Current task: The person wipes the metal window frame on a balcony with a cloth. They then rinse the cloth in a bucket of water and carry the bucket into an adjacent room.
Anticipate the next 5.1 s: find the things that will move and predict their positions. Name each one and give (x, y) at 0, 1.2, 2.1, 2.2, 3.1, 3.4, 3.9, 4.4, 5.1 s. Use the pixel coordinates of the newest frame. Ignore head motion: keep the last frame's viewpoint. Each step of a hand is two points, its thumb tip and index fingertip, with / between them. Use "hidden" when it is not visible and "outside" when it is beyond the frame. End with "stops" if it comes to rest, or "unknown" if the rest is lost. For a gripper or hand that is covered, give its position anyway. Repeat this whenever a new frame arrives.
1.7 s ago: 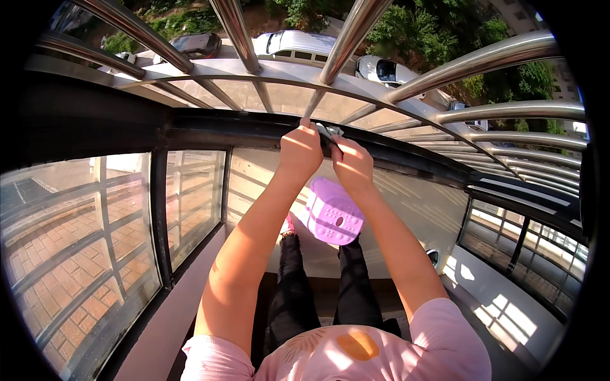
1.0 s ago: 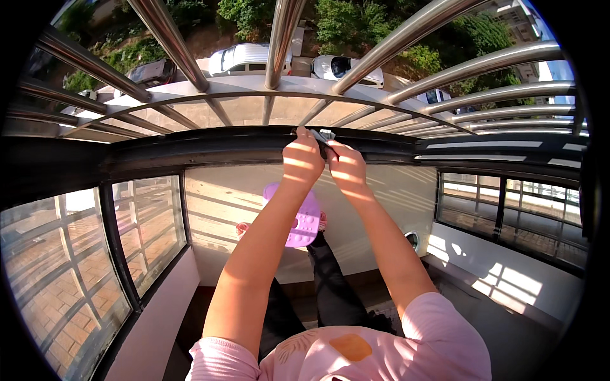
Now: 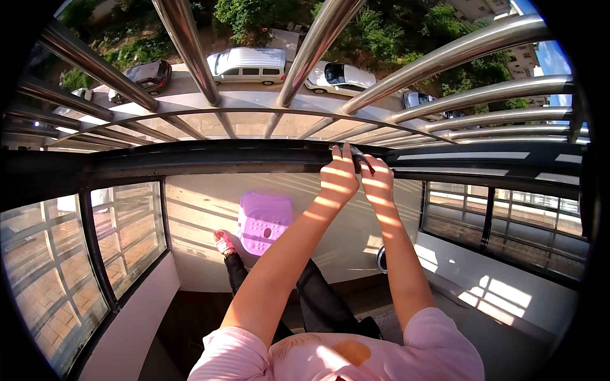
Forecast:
small gray cleaning cloth: (357, 157) (344, 155) (262, 145) (261, 145) (251, 143) (250, 145) (250, 146) (299, 145) (346, 151)
left hand: (349, 166)/(344, 146) (265, 261)/(268, 253) (258, 213)/(260, 202) (254, 221)/(256, 211) (238, 245)/(240, 239) (235, 249)/(238, 243) (230, 253)/(232, 246) (230, 257)/(231, 252) (234, 261)/(235, 256)
right hand: (363, 162)/(363, 157) (353, 159)/(357, 153) (271, 151)/(268, 139) (268, 148)/(267, 139) (254, 149)/(250, 142) (257, 152)/(257, 148) (257, 153)/(257, 148) (308, 154)/(307, 146) (348, 157)/(346, 149)

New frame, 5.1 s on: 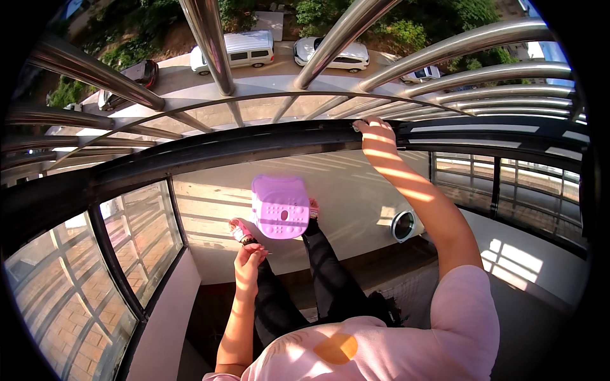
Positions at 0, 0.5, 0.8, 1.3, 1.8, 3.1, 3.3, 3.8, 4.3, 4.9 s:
small gray cleaning cloth: (358, 126) (386, 124) (345, 128) (314, 131) (312, 128) (352, 135) (253, 161) (139, 164) (101, 176) (171, 163)
left hand: (259, 250)/(259, 245) (260, 255)/(261, 250) (259, 254)/(259, 250) (258, 261)/(258, 256) (257, 262)/(259, 257) (254, 264)/(254, 259) (237, 272)/(238, 266) (180, 280)/(181, 274) (177, 291)/(177, 285) (187, 288)/(187, 283)
right hand: (361, 131)/(358, 123) (389, 128)/(389, 124) (352, 133)/(345, 124) (321, 137)/(317, 129) (317, 137)/(315, 127) (360, 132)/(358, 125) (257, 161)/(261, 140) (138, 170)/(138, 154) (102, 188)/(96, 180) (176, 170)/(169, 161)

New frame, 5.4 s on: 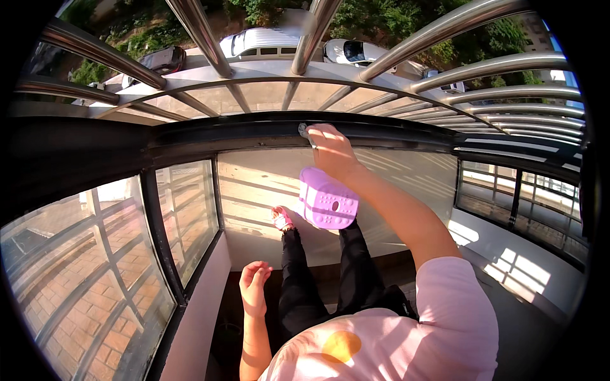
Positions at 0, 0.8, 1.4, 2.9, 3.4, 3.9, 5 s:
small gray cleaning cloth: (306, 132) (371, 132) (428, 137) (196, 130) hidden hidden (172, 148)
left hand: (262, 269)/(262, 264) (303, 261)/(304, 256) (325, 257)/(326, 252) (238, 243)/(240, 237) (231, 263)/(233, 257) (234, 264)/(236, 258) (237, 271)/(239, 266)
right hand: (316, 143)/(311, 132) (379, 144)/(376, 135) (431, 142)/(427, 133) (198, 141)/(195, 129) (162, 145)/(161, 142) (171, 153)/(166, 150) (180, 151)/(175, 148)

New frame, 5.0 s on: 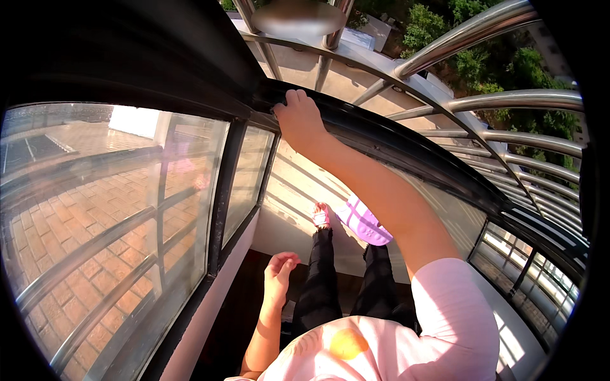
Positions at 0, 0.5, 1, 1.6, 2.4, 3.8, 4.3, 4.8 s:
small gray cleaning cloth: (275, 111) (265, 110) (292, 118) (326, 129) (361, 124) (437, 319) (425, 335) (430, 324)
left hand: (291, 261)/(294, 255) (289, 266)/(291, 261) (285, 269)/(287, 263) (288, 273)/(290, 268) (292, 268)/(294, 263) (429, 277)/(420, 284) (434, 271)/(431, 266) (434, 295)/(433, 290)
right hand: (283, 119)/(278, 113) (275, 115)/(269, 111) (273, 114)/(269, 111) (335, 134)/(324, 125) (371, 129)/(367, 120) (444, 323)/(443, 321) (432, 339)/(432, 338) (438, 330)/(438, 328)

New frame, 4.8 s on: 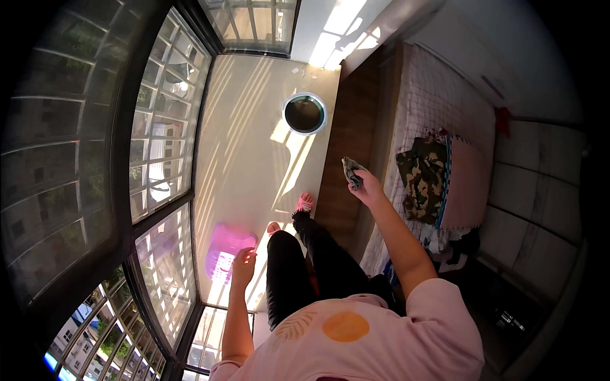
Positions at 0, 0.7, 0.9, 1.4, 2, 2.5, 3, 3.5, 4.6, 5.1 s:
small gray cleaning cloth: (353, 172) (328, 121) (318, 113) (301, 110) (301, 110) (301, 110) (302, 112) (300, 113) (303, 118) (303, 123)
left hand: (253, 254)/(252, 249) (244, 188)/(243, 185) (233, 166)/(232, 164) (279, 178)/(275, 176) (310, 205)/(309, 208) (308, 190)/(309, 190) (311, 137)/(309, 134) (301, 125)/(305, 125) (301, 121)/(298, 120) (296, 122)/(300, 121)
right hand: (356, 171)/(354, 167) (329, 116)/(330, 115) (322, 109)/(323, 108) (385, 131)/(383, 131) (386, 139)/(384, 138) (348, 122)/(346, 122) (311, 112)/(310, 113) (305, 114)/(304, 114) (310, 113)/(305, 113) (303, 121)/(301, 120)

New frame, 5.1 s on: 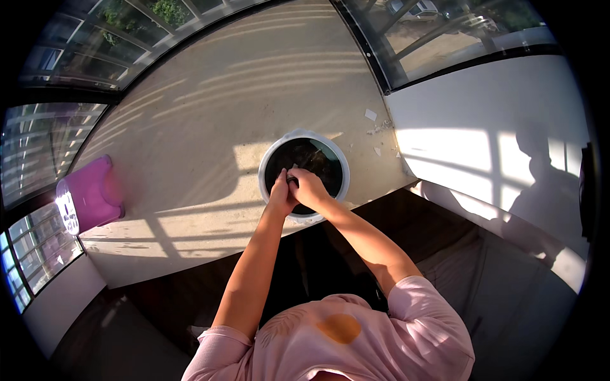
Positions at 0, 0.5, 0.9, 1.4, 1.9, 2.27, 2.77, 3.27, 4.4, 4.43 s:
small gray cleaning cloth: (292, 181) (305, 179) (296, 177) (297, 176) (296, 177) (303, 173) (294, 187) (295, 177) (305, 179) (305, 177)
left hand: (287, 169)/(295, 171) (290, 169)/(294, 171) (293, 188)/(288, 169) (288, 170)/(285, 168) (273, 175)/(268, 174) (293, 175)/(294, 175) (287, 176)/(295, 175) (289, 173)/(296, 173) (302, 183)/(299, 179) (304, 185)/(299, 180)
right hand: (294, 180)/(295, 175) (306, 171)/(310, 171) (307, 179)/(307, 176) (301, 188)/(298, 175) (315, 172)/(315, 169) (308, 170)/(309, 165) (302, 173)/(304, 170) (287, 193)/(289, 187) (315, 177)/(308, 175) (315, 177)/(307, 176)

